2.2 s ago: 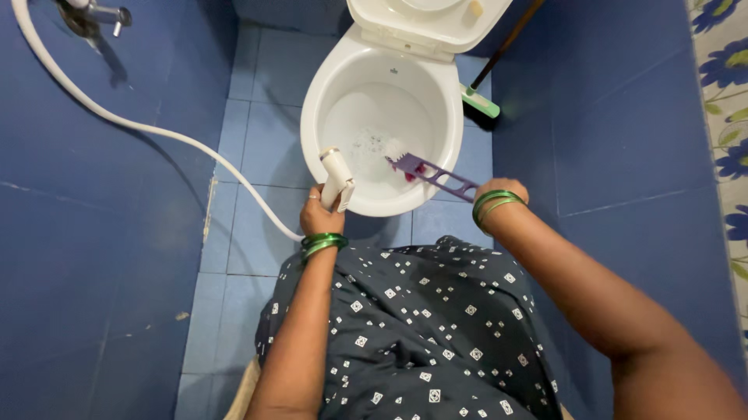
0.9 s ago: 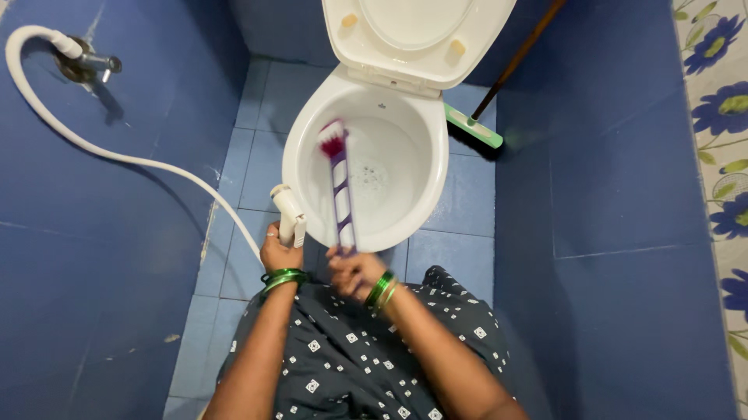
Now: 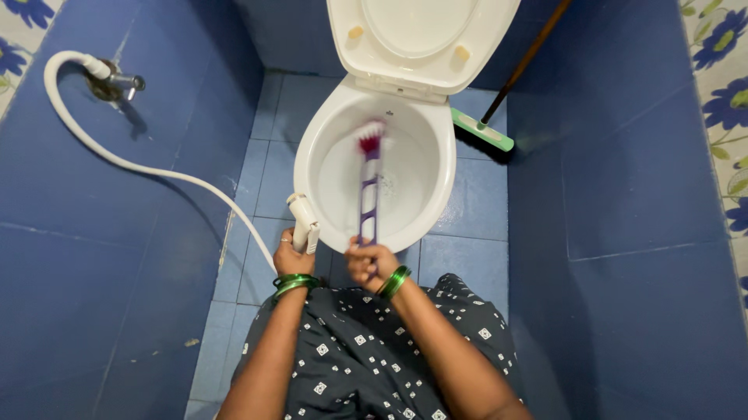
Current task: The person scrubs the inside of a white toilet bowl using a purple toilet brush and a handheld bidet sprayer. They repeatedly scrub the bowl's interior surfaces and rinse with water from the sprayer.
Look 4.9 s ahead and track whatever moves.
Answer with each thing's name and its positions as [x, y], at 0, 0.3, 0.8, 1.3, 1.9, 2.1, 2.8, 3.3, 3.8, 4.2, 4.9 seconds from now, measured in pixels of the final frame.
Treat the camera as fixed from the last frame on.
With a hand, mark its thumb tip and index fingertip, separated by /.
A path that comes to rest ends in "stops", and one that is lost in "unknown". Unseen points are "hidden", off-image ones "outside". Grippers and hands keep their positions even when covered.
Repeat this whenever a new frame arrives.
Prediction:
purple toilet brush: [369, 189] [391, 185] [391, 190] [388, 192] [366, 200] [342, 219] [384, 192] [383, 193] [377, 195] [381, 197] [346, 220]
right hand: [353, 250]/[354, 242] [376, 230]/[377, 226] [370, 231]/[377, 232] [370, 239]/[370, 233] [347, 264]/[350, 256] [332, 285]/[334, 276] [357, 248]/[359, 241] [357, 251]/[357, 244] [354, 258]/[356, 251] [358, 264]/[360, 258] [340, 298]/[341, 286]

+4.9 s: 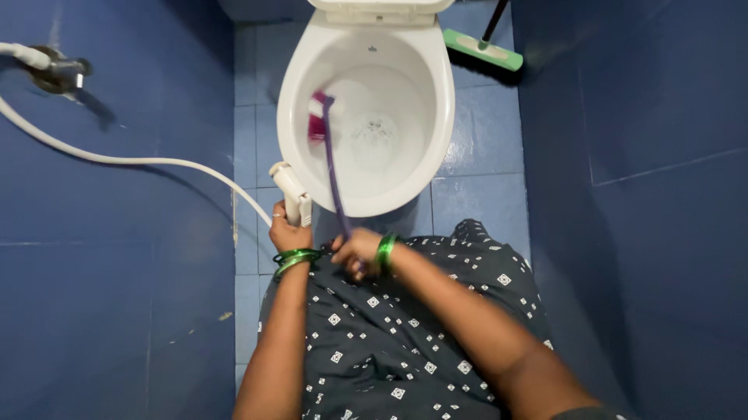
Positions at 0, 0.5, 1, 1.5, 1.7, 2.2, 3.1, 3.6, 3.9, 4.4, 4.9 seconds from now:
purple toilet brush: [333, 177] [330, 187] [332, 195] [389, 171] [377, 191] [366, 114] [419, 131] [427, 93] [425, 150] [461, 125] [471, 134]
right hand: [341, 257]/[341, 246] [339, 271]/[341, 255] [355, 284]/[354, 271] [409, 235]/[411, 209] [414, 288]/[406, 234] [427, 235]/[433, 186] [443, 154]/[457, 127] [453, 116]/[463, 73] [452, 161]/[467, 134] [492, 140]/[501, 105] [530, 159]/[540, 126]

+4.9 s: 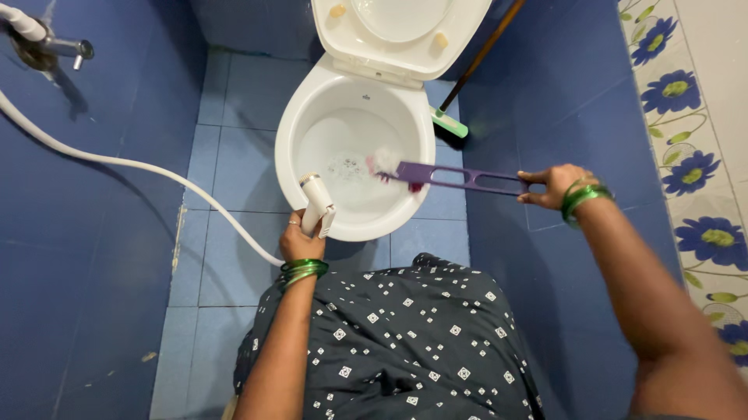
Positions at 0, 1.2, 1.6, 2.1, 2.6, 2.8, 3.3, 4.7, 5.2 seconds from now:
purple toilet brush: [467, 178] [455, 204] [437, 223] [407, 228] [358, 128] [325, 166] [321, 160] [358, 124] [347, 130]
white handheld bidet sprayer: [317, 205] [312, 208] [303, 205] [275, 203] [295, 209] [298, 205] [307, 206] stops
left hand: [325, 216]/[309, 211] [319, 222]/[305, 216] [316, 217]/[298, 214] [296, 210]/[282, 213] [310, 220]/[294, 220] [310, 215]/[296, 216] [317, 217]/[299, 216] stops
right hand: [517, 203]/[521, 180] [503, 264]/[512, 237] [500, 279]/[504, 251] [479, 261]/[475, 231] [386, 192]/[398, 171] [383, 218]/[385, 191] [374, 211]/[378, 184] [388, 192]/[399, 171] [384, 193]/[396, 173]

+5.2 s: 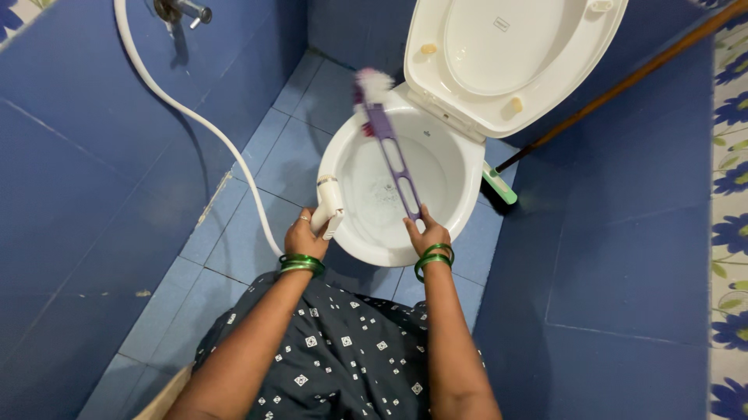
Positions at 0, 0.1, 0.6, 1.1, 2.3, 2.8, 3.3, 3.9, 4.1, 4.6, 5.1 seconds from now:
purple toilet brush: [392, 152] [397, 151] [397, 152] [395, 153] [400, 147] [495, 216] [494, 222] [493, 244] [443, 265] [427, 279] [391, 152]
white handheld bidet sprayer: [328, 207] [329, 206] [331, 205] [330, 206] [325, 205] [326, 203] [325, 204] [328, 205] [338, 211] [281, 201] [247, 235]
left hand: [334, 221]/[318, 215] [334, 221]/[317, 214] [335, 221]/[319, 215] [334, 221]/[319, 214] [331, 217]/[317, 212] [335, 216]/[320, 212] [331, 217]/[317, 211] [334, 220]/[320, 212] [337, 227]/[326, 216] [298, 219]/[283, 213] [256, 255]/[244, 242]
right hand: [403, 222]/[422, 208] [403, 223]/[422, 211] [407, 221]/[422, 213] [400, 221]/[417, 210] [418, 215]/[437, 197] [510, 290]/[531, 269] [511, 295]/[536, 273] [495, 321]/[520, 303] [480, 344]/[494, 316] [487, 353]/[492, 320] [406, 225]/[425, 202]

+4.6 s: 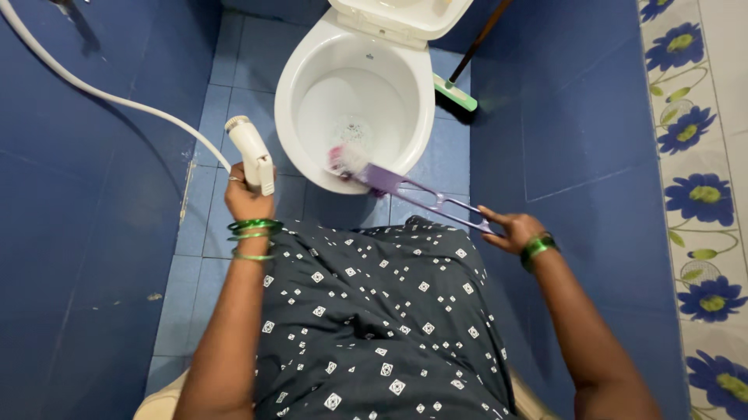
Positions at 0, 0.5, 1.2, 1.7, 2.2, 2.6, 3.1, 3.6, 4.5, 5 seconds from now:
purple toilet brush: [414, 194] [341, 82] [320, 108] [345, 93] [371, 88] [351, 90] [350, 95] [346, 101] [325, 117] [301, 149]
white handheld bidet sprayer: [251, 153] [230, 190] [235, 190] [245, 204] [263, 207] [260, 209] [256, 207] [254, 207] [256, 206] [252, 210]
left hand: [273, 165]/[257, 164] [245, 206]/[230, 197] [247, 205]/[230, 194] [258, 220]/[241, 208] [272, 224]/[257, 210] [268, 225]/[252, 212] [265, 223]/[248, 211] stops
right hand: [484, 238]/[481, 210] [378, 148]/[389, 122] [357, 172]/[370, 148] [367, 158]/[382, 137] [385, 155]/[399, 137] [376, 156]/[390, 137] [377, 161]/[390, 140] [371, 166]/[385, 148] [364, 180]/[375, 156] [338, 205]/[343, 202]

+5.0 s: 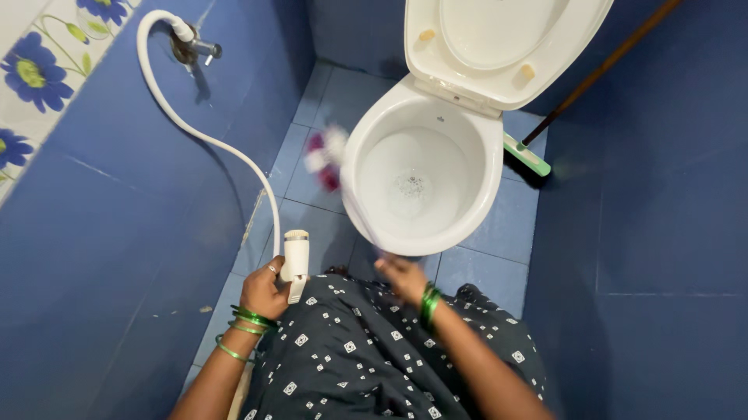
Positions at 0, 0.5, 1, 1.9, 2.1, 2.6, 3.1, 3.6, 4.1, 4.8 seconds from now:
purple toilet brush: [353, 203] [398, 182] [406, 188] [397, 202] [422, 189] [427, 195] [420, 193] [416, 189] [417, 205] [382, 231]
white handheld bidet sprayer: [296, 262] [298, 253] [342, 210] [336, 210] [337, 211] [339, 213] stops
left hand: [300, 279]/[288, 263] [303, 270]/[292, 256] [351, 222]/[341, 212] [345, 221]/[335, 214] [346, 222]/[337, 215] [348, 224]/[337, 216] stops
right hand: [379, 265]/[385, 260] [386, 260]/[405, 226] [393, 237]/[402, 220] [390, 251]/[399, 235] [407, 226]/[418, 213] [413, 226]/[422, 213] [404, 231]/[416, 216] [395, 243]/[404, 219] [403, 238]/[406, 219] [379, 286]/[376, 259]

